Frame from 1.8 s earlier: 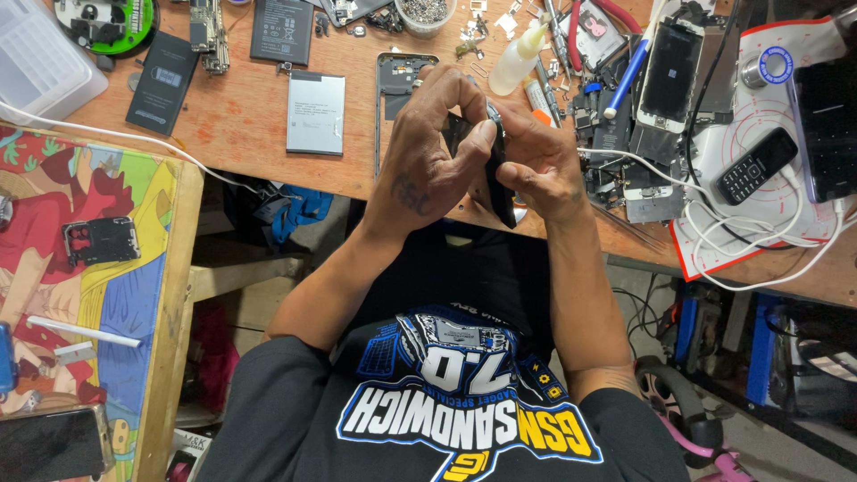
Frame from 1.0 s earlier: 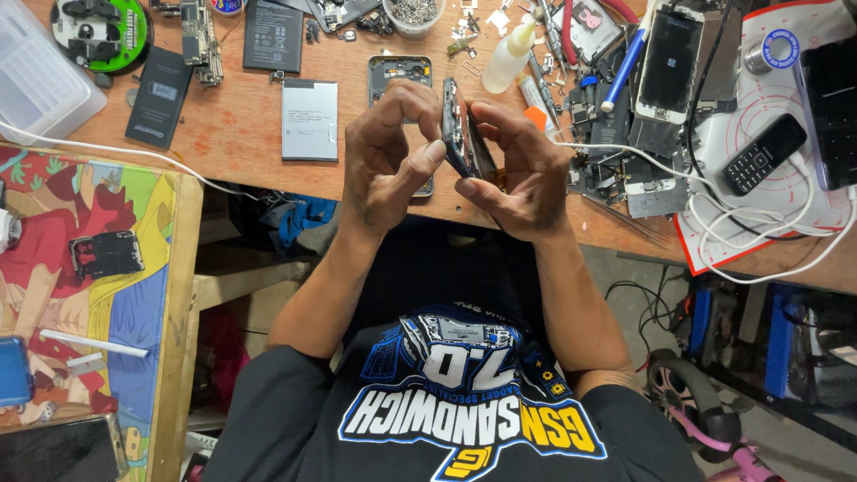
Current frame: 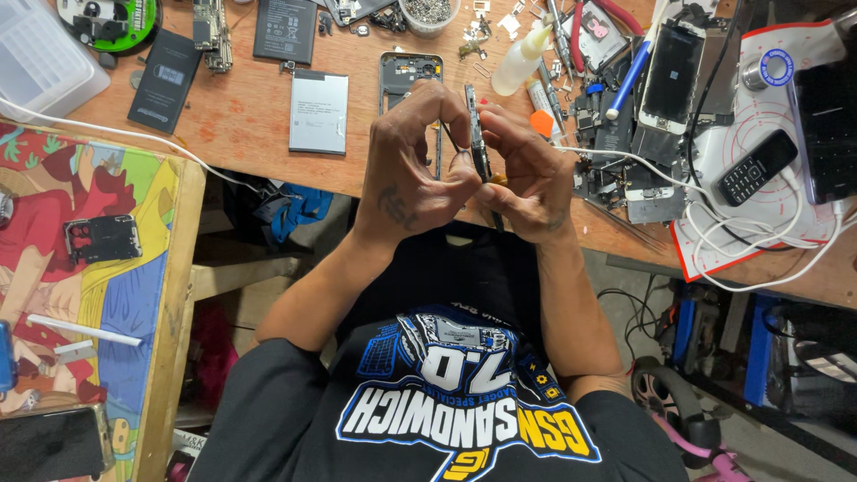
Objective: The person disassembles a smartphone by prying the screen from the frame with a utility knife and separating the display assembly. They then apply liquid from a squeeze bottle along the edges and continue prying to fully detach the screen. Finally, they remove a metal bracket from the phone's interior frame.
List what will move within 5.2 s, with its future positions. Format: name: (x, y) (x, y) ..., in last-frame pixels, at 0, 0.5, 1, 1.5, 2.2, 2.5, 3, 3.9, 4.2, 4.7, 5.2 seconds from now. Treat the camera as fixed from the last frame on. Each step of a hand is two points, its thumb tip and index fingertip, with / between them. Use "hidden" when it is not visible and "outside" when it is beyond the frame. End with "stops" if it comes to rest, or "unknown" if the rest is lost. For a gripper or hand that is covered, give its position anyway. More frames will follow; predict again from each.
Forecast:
black phone midframe chassis: (482, 154) (489, 154) (498, 145) (540, 134) (552, 138) (557, 139) (565, 144) (549, 146) (549, 149) (523, 153) (507, 156)
phone display panel with orange flex cable: (471, 145) (452, 143) (448, 142) (445, 141) (431, 134) (402, 134) (377, 141) (334, 131) (306, 130) (294, 127) (266, 114)
left hand: (466, 163)/(456, 141) (465, 166)/(465, 144) (477, 153)/(466, 143) (501, 156)/(417, 83) (493, 177)/(423, 91) (471, 174)/(401, 84) (437, 167)/(387, 88) (351, 136)/(339, 79) (300, 131)/(321, 90) (283, 123)/(298, 133) (236, 115)/(201, 89)
right hand: (480, 191)/(489, 115) (499, 188)/(489, 115) (517, 174)/(505, 101) (572, 138)/(537, 85) (600, 134)/(555, 96) (606, 146)/(575, 92) (616, 158)/(597, 92) (600, 134)/(561, 92) (605, 131)/(557, 92) (573, 129)/(523, 96) (562, 127)/(499, 94)

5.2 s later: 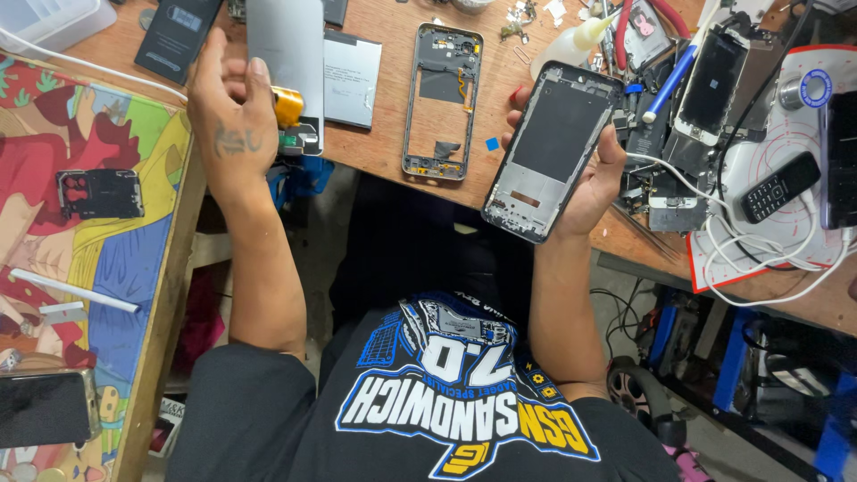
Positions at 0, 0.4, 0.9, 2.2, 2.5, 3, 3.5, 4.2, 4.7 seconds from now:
black phone midframe chassis: (552, 151) (544, 153) (547, 162) (547, 165) (540, 165) (540, 168) (538, 177) (541, 163) (536, 155)
left hand: (257, 66)/(218, 31) (456, 165)/(455, 135) (520, 123)/(515, 123) (521, 120)/(521, 124) (519, 120)/(520, 124) (513, 119)/(506, 133) (500, 137)/(493, 142) (385, 62)/(386, 73) (281, 64)/(276, 65)
right hand: (618, 130)/(553, 85) (598, 133)/(540, 87) (606, 136)/(554, 103) (590, 158)/(548, 115) (569, 162)/(535, 127) (576, 152)/(538, 127) (582, 155)/(535, 132) (592, 120)/(523, 96) (594, 118)/(529, 88)

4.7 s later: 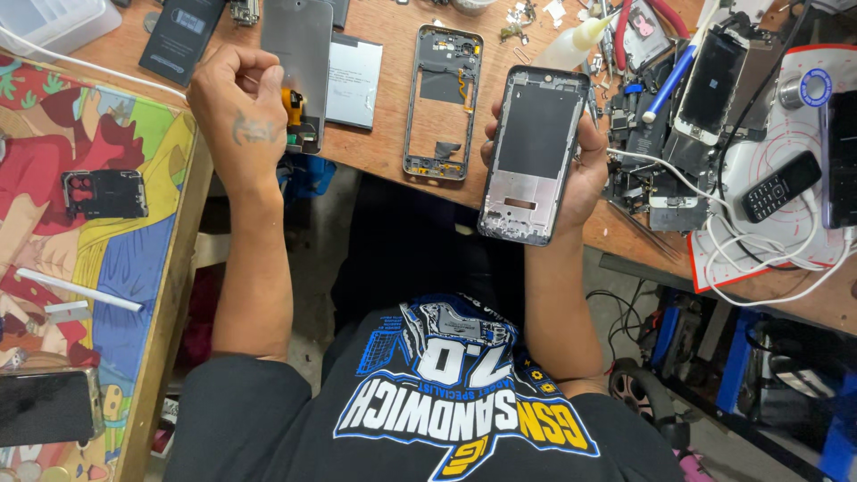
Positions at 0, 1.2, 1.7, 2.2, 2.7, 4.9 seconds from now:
black phone midframe chassis: (533, 155) (495, 170) (480, 195) (481, 195) (485, 194) (477, 195)
copper-shielded phone motherboard: hidden (496, 132) (487, 148) (494, 153) (500, 145) (483, 140)
left hand: (276, 65)/(272, 67) (468, 144)/(500, 136) (448, 155)/(489, 145) (472, 200)/(489, 144) (478, 194)/(484, 139) (433, 147)/(478, 153)
right hand: (591, 118)/(526, 89) (474, 184)/(527, 101) (491, 182)/(513, 106) (495, 186)/(525, 135) (543, 138)/(546, 130) outside

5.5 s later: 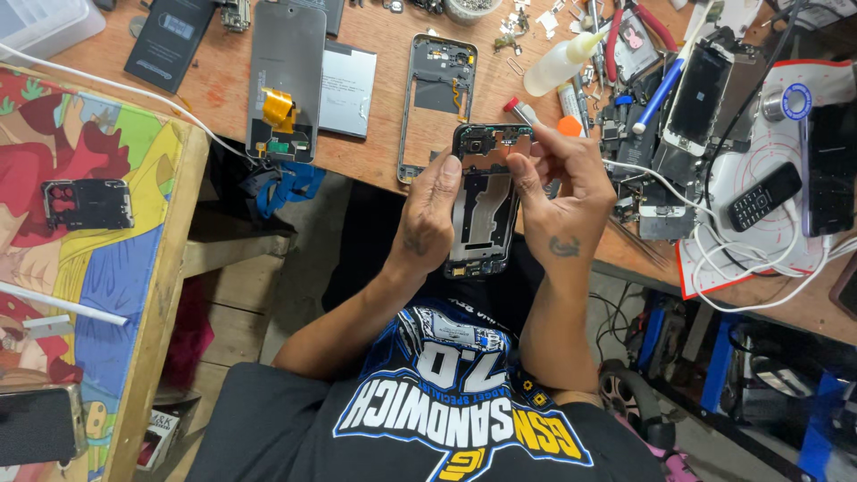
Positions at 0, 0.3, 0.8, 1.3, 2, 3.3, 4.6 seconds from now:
black phone midframe chassis: (485, 201) (485, 197) (489, 198) (491, 197) (491, 204) (483, 220) (479, 215)
left hand: (450, 159)/(490, 147) (456, 155)/(484, 145) (454, 174)/(484, 140) (459, 171)/(489, 141) (462, 162)/(495, 157) (487, 168)/(498, 170) (485, 167)/(488, 163)
right hand: (512, 155)/(538, 126) (510, 152)/(537, 130) (531, 142)/(541, 132) (534, 143)/(543, 134) (523, 144)/(537, 135) (528, 160)/(519, 147) (508, 194)/(514, 144)

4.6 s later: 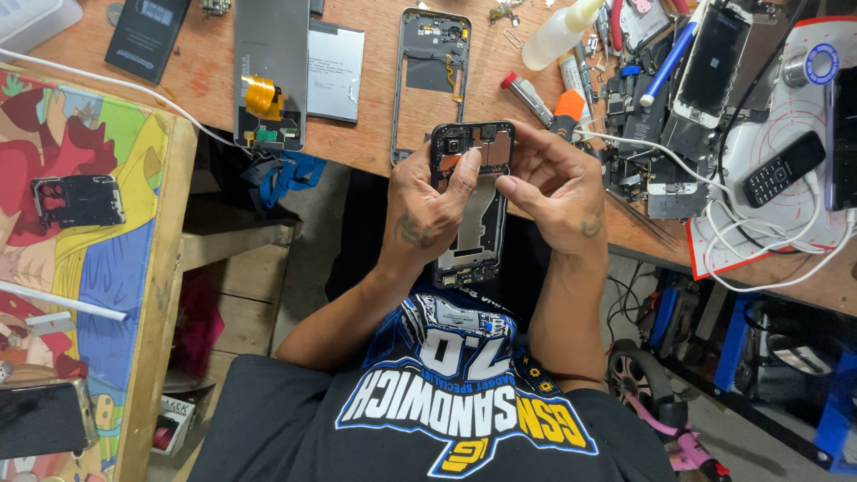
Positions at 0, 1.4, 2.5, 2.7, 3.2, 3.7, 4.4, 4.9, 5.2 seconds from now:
black phone midframe chassis: (473, 205) (467, 205) (470, 210) (470, 210) (469, 209) (465, 199) (452, 173) (449, 156) (474, 181)
copper-shielded phone motherboard: (477, 147) (470, 144) (475, 152) (475, 151) (474, 149) (469, 136) (449, 107) (447, 87) (483, 120)
left hand: (477, 155)/(480, 150) (469, 150)/(477, 148) (475, 158)/(483, 153) (475, 159)/(483, 152) (475, 157)/(481, 151) (467, 143)/(478, 135) (448, 113)/(459, 111) (446, 93)/(458, 99) (477, 129)/(487, 131)
right hand: (504, 182)/(510, 128) (507, 165)/(513, 139) (514, 166)/(519, 151) (513, 166)/(519, 151) (513, 164)/(516, 149) (504, 165)/(508, 140) (489, 198)/(491, 141) (491, 211)/(494, 145) (525, 157)/(526, 116)

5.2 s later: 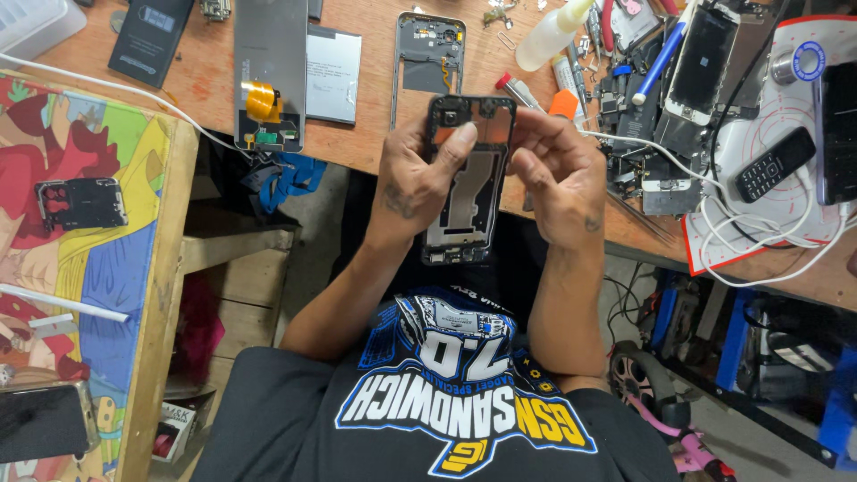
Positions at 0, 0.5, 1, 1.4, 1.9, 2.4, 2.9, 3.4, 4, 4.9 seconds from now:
black phone midframe chassis: (467, 181) (469, 200) (474, 218) (472, 218) (475, 222) (475, 224) (476, 213) (485, 212) (491, 206) (514, 189)
copper-shielded phone motherboard: (475, 120) (479, 143) (485, 159) (480, 159) (500, 172) (490, 169) (487, 153) (488, 149) (496, 146) (529, 130)
left hand: (469, 129)/(480, 131) (478, 151)/(485, 144) (489, 164)/(496, 159) (486, 166)/(488, 162) (495, 177)/(497, 169) (495, 179)/(495, 176) (466, 156)/(490, 148) (458, 158)/(485, 157) (421, 145)/(447, 130) (475, 140)/(464, 154)
right hand: (517, 156)/(518, 115) (508, 138)/(513, 121) (495, 149)/(487, 129) (492, 153)/(487, 136) (522, 130)/(509, 134) (495, 144)/(500, 137) (498, 157)/(504, 127) (503, 152)/(507, 123) (514, 147)/(518, 116) (550, 129)/(551, 99)

